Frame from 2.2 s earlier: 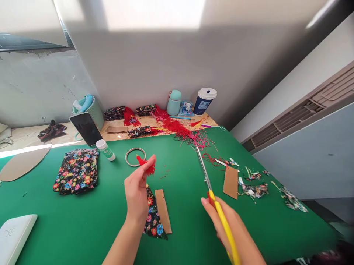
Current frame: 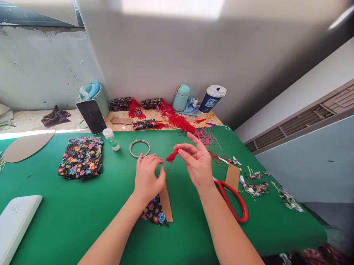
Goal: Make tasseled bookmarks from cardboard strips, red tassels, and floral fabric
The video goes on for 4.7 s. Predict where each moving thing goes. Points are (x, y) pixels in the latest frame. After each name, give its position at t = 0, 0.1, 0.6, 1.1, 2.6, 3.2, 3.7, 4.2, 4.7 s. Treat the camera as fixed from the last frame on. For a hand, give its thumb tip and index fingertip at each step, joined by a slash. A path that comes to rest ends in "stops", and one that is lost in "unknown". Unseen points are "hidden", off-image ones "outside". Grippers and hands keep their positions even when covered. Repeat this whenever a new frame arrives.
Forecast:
small red tassel: (172, 156) (172, 158) (168, 168) (167, 163) (166, 166) (166, 167) (157, 159) (157, 156) (166, 153)
scissors with red and yellow handles: (218, 184) (218, 184) (218, 184) (218, 184) (218, 184) (218, 184) (214, 181) (228, 182) (198, 207)
left hand: (163, 168)/(168, 164) (162, 165)/(165, 156) (172, 164)/(173, 163) (164, 171)/(165, 169) (161, 180)/(177, 175) (161, 180)/(177, 174) (153, 164)/(164, 155) (159, 160)/(166, 152) (153, 159)/(166, 148)
right hand: (179, 150)/(187, 132) (177, 151)/(183, 133) (168, 156)/(172, 138) (170, 155)/(172, 138) (167, 160)/(166, 149) (168, 158)/(167, 147) (216, 195)/(219, 186) (220, 191)/(226, 191) (210, 220)/(185, 220)

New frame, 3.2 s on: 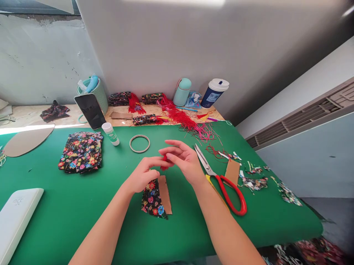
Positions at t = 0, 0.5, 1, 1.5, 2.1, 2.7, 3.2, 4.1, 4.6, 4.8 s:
small red tassel: (165, 160) (156, 154) (157, 150) (165, 147) (163, 147) (159, 146) (158, 148) (155, 149) (159, 150) (160, 151)
scissors with red and yellow handles: (215, 177) (213, 175) (227, 176) (196, 200) (182, 197) (174, 199) (176, 198) (169, 197) (169, 194) (169, 194)
left hand: (160, 173)/(176, 168) (152, 158)/(163, 149) (158, 154)/(165, 147) (151, 153)/(165, 142) (152, 156)/(164, 141) (140, 151)/(156, 137) (157, 145)/(156, 138) (153, 146)/(151, 138) (156, 148)/(153, 138) (156, 149)/(153, 139)
right hand: (168, 152)/(167, 141) (215, 188)/(218, 180) (219, 185)/(225, 185) (207, 212)/(184, 212) (174, 214)/(169, 204) (182, 210)/(164, 223) (182, 209)/(167, 216) (174, 206)/(159, 214) (164, 203)/(155, 207) (159, 206)/(155, 199)

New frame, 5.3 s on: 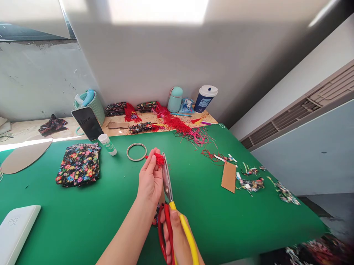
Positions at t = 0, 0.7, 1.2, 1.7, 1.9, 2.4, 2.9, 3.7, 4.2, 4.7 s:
small red tassel: (158, 159) (159, 159) (171, 167) (171, 170) (173, 169) (174, 170) (155, 160) (153, 157) (155, 159) (157, 158)
scissors with red and yellow handles: (170, 201) (184, 196) (196, 155) (192, 153) (186, 155) (187, 156) (199, 180) (167, 208) (166, 205) hidden
left hand: (155, 157)/(153, 149) (164, 162)/(171, 161) (173, 180)/(175, 176) (174, 183)/(177, 178) (176, 187)/(182, 178) (177, 186)/(186, 183) (156, 156)/(155, 149) (150, 155)/(148, 148) (151, 156)/(150, 148) (153, 157)/(152, 149)
right hand: (161, 212)/(156, 212) (181, 203)/(174, 215) (173, 162)/(181, 163) (171, 162)/(180, 164) (169, 166)/(178, 164) (170, 165)/(178, 165) (201, 182)/(183, 189) (160, 224)/(157, 213) (155, 222)/(153, 211) unknown

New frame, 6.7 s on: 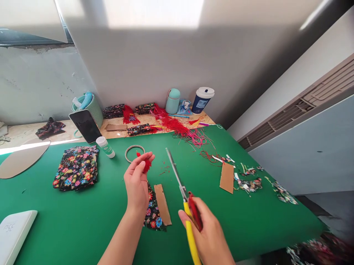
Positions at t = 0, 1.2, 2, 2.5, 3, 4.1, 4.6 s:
small red tassel: (145, 163) (162, 164) (157, 160) (157, 160) (160, 166) (153, 165) (150, 166)
scissors with red and yellow handles: (186, 200) (193, 194) (212, 196) (215, 195) (188, 150) (170, 140) (170, 140)
wide cardboard rectangle: (227, 177) (227, 177) (227, 177) (227, 177) (227, 177) (224, 180) (234, 179)
left hand: (145, 161)/(148, 155) (171, 166)/(170, 170) (164, 160)/(166, 164) (163, 164)/(165, 164) (157, 155)/(168, 173) (148, 157)/(160, 175) (145, 159)/(157, 175)
right hand: (178, 208)/(183, 207) (193, 202)/(205, 197) (211, 201)/(225, 198) (213, 200)/(225, 196) (186, 154)/(195, 157) (217, 173)/(231, 177) (242, 185)/(241, 190)

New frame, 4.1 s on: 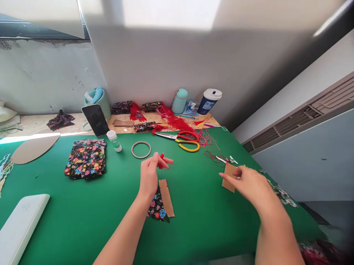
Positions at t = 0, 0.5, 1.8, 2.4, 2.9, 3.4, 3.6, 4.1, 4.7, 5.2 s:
small red tassel: (162, 159) (160, 159) (146, 156) (148, 157) (146, 157) (147, 157) (148, 157) (148, 158) (156, 157) (164, 159)
wide cardboard rectangle: (230, 177) (239, 178) (172, 164) (210, 176) (165, 152) (235, 182) (200, 167) (216, 169) (169, 157) (173, 156)
left hand: (158, 151)/(168, 169) (155, 153)/(165, 168) (142, 156)/(152, 168) (144, 156)/(153, 168) (143, 156)/(152, 168) (143, 157)/(152, 169) (143, 157)/(152, 169) (144, 156)/(153, 169) (154, 153)/(162, 165) (165, 162)/(168, 169)
right hand: (221, 173)/(234, 177) (245, 185)/(244, 190) (179, 169)/(178, 171) (212, 180)/(212, 183) (168, 155)/(169, 156) (235, 186)/(237, 191) (201, 171)/(204, 176) (218, 174)/(219, 178) (167, 157)/(167, 159) (165, 156)/(163, 157)

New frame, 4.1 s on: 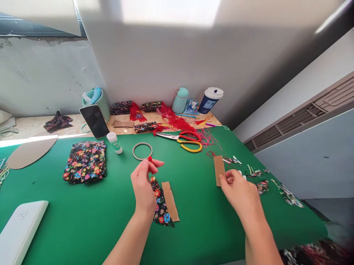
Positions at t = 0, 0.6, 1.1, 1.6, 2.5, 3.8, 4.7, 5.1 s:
small red tassel: (150, 161) (159, 160) (167, 161) (169, 164) (172, 158) (169, 166) stops
wide cardboard rectangle: (220, 170) (172, 159) (176, 158) stops
left hand: (146, 160)/(156, 173) (157, 156)/(165, 169) (169, 164)/(171, 172) (165, 165)/(162, 166) (211, 222)/(210, 229) (172, 168)/(171, 163) (167, 165)/(166, 163) (167, 162)/(166, 162)
right hand: (221, 175)/(223, 178) (169, 159)/(170, 161) (168, 158)/(166, 160) (168, 157)/(169, 161) (174, 151)/(175, 153) (171, 162)/(167, 161) stops

